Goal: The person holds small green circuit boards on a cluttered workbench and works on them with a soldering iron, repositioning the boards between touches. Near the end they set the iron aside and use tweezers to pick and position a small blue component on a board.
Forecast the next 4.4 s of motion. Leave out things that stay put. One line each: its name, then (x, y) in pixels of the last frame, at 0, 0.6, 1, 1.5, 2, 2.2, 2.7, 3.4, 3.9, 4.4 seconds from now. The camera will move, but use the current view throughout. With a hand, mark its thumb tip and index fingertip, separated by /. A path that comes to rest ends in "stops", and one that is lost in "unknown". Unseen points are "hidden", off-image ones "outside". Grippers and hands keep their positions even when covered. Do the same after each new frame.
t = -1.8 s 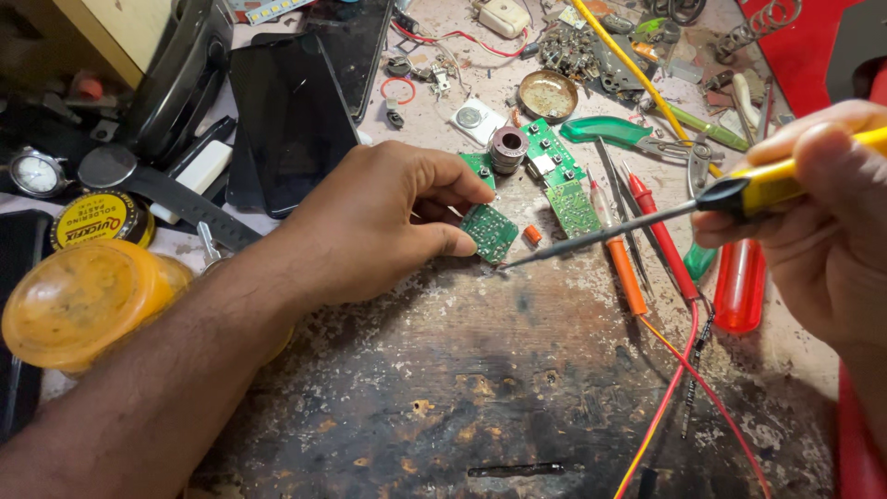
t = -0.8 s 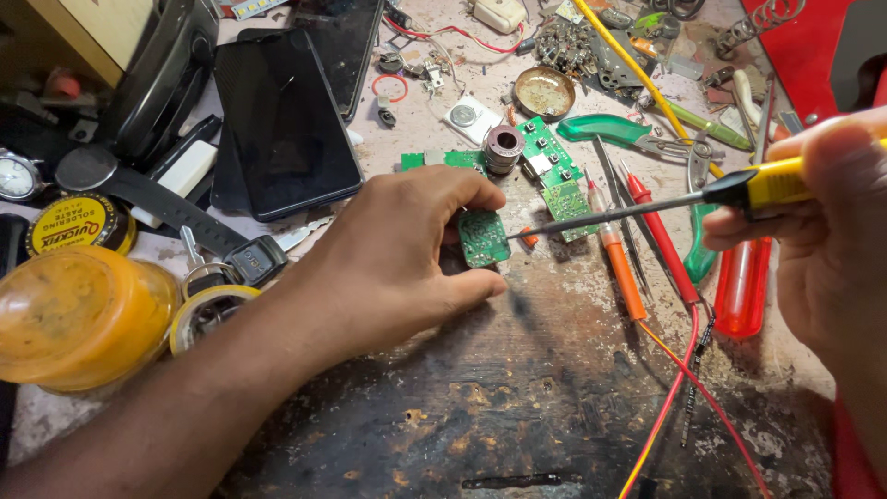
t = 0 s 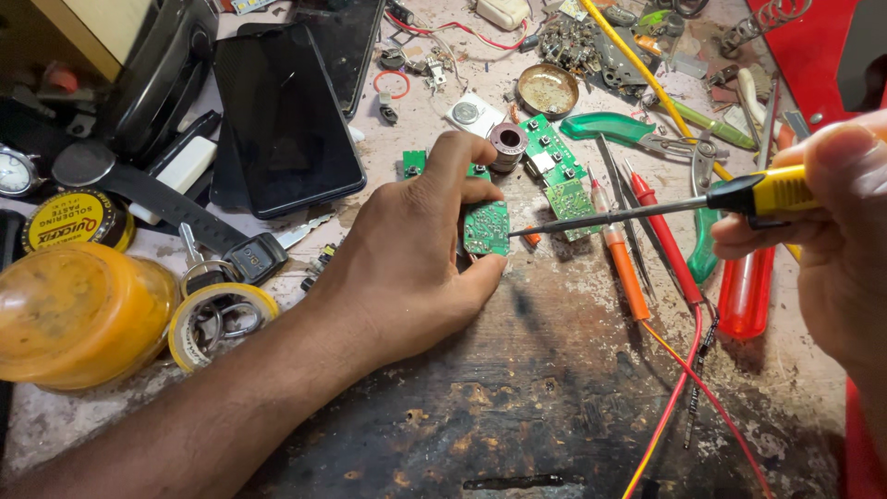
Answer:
yellow soldering iron: (746, 195) (744, 187) (770, 184) (751, 198) (754, 203) (782, 203) (760, 221) (861, 148) outside outside
small green circuit board with blue component: (486, 229) (488, 228) (490, 227) (492, 229) (493, 228) (495, 230) (493, 231) (490, 228) (487, 219) (504, 216)
left hand: (497, 259)/(481, 160) (496, 260)/(482, 161) (499, 258)/(487, 163) (504, 260)/(496, 168) (509, 253)/(491, 163) (507, 255)/(490, 164) (503, 260)/(495, 168) (512, 274)/(494, 164) (528, 273)/(507, 175) (533, 275)/(500, 177)
right hand: (850, 152)/(799, 184) (831, 130)/(798, 163) (872, 137)/(808, 180) (855, 153)/(797, 196) (876, 182)/(799, 217) outside/(837, 208) (868, 205)/(811, 227) outside/(838, 185) outside outside

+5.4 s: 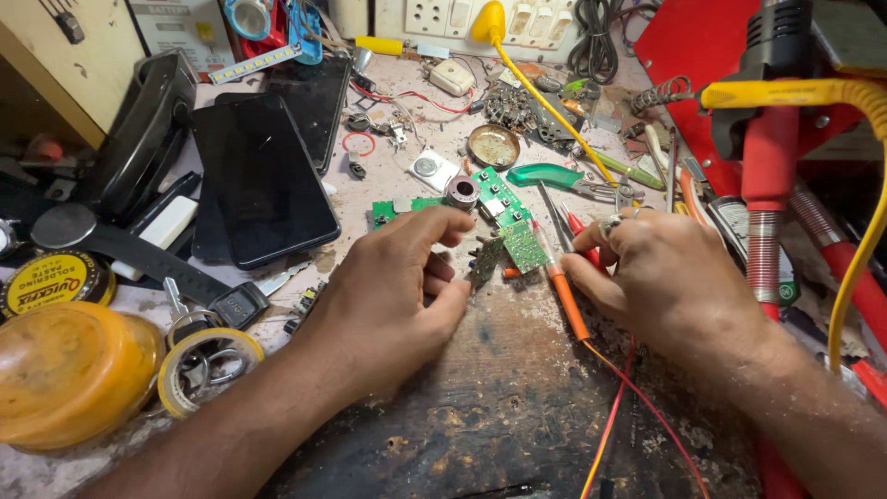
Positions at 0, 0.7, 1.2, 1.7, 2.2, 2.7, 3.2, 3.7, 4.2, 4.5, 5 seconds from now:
small green circuit board with blue component: (484, 262) (486, 261) (506, 260) (509, 266) (505, 263) (507, 258) (507, 263) (509, 259) stops
black metal tweezers: (563, 234) (618, 138) (694, 170) (692, 293) (679, 285) (675, 322) (681, 307) (668, 304) (695, 202) (686, 197) (688, 206)
left hand: (465, 286)/(465, 234) (484, 252)/(505, 245) (500, 266)/(498, 245) (495, 276)/(495, 257) (495, 276)/(482, 258) (496, 272)/(483, 252) (492, 277)/(487, 261) (498, 273)/(493, 253) (514, 285)/(498, 245) stops
right hand: (563, 263)/(589, 256) (614, 179)/(638, 147) (612, 223)/(714, 112) (609, 291)/(666, 258) (576, 292)/(641, 269) (595, 303)/(614, 285) (588, 293)/(620, 260) (590, 299)/(628, 265) (596, 231)/(647, 196) (589, 227)/(637, 190) (590, 229)/(645, 197)

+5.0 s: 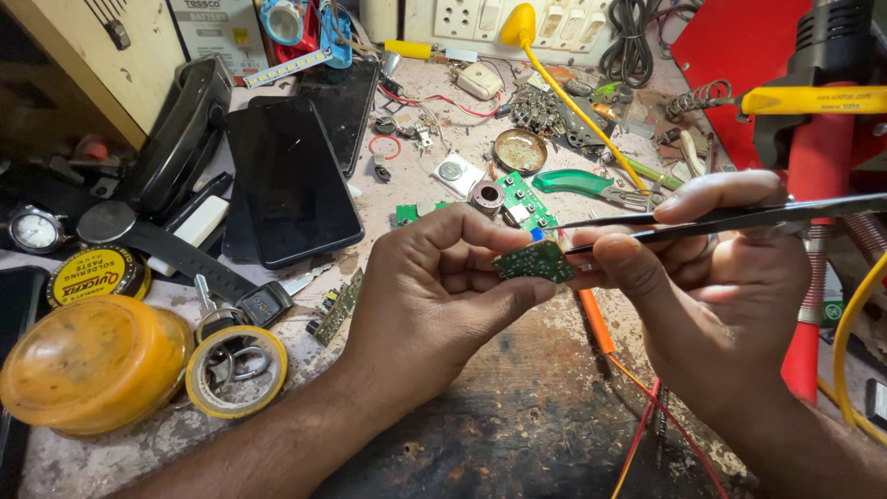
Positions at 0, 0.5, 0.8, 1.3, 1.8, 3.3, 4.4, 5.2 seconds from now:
small green circuit board with blue component: (535, 261) (539, 259) (537, 263) (539, 264) (544, 267) (545, 281) (542, 282) (541, 287)
black metal tweezers: (728, 219) (684, 191) (698, 196) (723, 216) (665, 195) (717, 223) (713, 228) (725, 224)
left hand: (541, 292)/(524, 254) (541, 290)/(527, 251) (542, 293)/(528, 257) (542, 290)/(527, 255) (561, 310)/(538, 234) (555, 323)/(544, 252) (552, 322)/(541, 258) (547, 324)/(537, 259)
right hand: (618, 238)/(679, 206) (636, 225)/(652, 181) (629, 232)/(660, 189) (633, 244)/(690, 208) (645, 223)/(643, 185) (630, 257)/(692, 207) (620, 259)/(689, 215) (616, 259)/(688, 211)

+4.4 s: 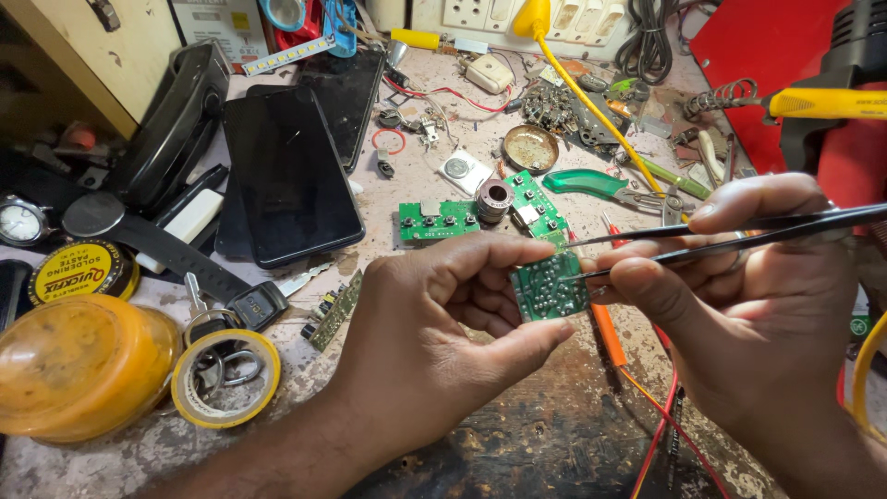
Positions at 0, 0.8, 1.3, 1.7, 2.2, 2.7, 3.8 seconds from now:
small green circuit board with blue component: (550, 287) (549, 292) (552, 290) (553, 294) (549, 280) (506, 279) (550, 307)
black metal tweezers: (735, 236) (748, 232) (743, 235) (746, 236) (745, 221) (722, 290) (731, 361)
left hand: (560, 330)/(549, 261) (554, 332)/(546, 263) (561, 337)/(554, 264) (556, 335)/(555, 267) (557, 331)/(553, 263) (527, 298)/(517, 268) (538, 314)/(564, 286)
right hand: (634, 266)/(708, 221) (629, 266)/(708, 217) (637, 258)/(715, 213) (646, 258)/(721, 214) (665, 247)/(725, 204) (621, 305)/(702, 256) (728, 370)/(628, 329)

